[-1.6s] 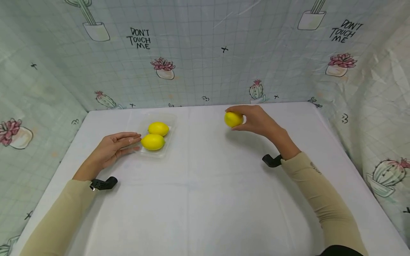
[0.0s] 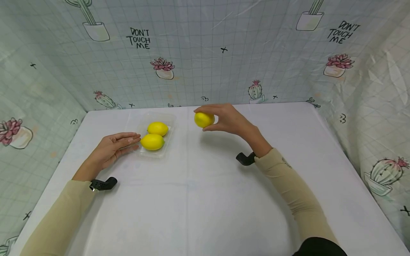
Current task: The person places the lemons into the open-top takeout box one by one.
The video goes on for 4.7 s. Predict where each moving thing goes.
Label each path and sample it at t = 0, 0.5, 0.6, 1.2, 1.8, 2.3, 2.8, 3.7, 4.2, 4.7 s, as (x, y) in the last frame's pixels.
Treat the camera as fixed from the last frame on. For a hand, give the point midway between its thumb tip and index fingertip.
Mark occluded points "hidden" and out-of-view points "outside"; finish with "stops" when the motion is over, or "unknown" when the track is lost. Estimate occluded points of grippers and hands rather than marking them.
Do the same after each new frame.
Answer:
yellow lemon: (204, 119) (197, 120) (196, 119) (187, 118) (181, 115) (172, 114) (166, 112) (159, 111) (159, 111) (163, 123)
right hand: (198, 122) (191, 123) (190, 122) (182, 121) (174, 118) (165, 117) (159, 114) (153, 114) (154, 113) (156, 118)

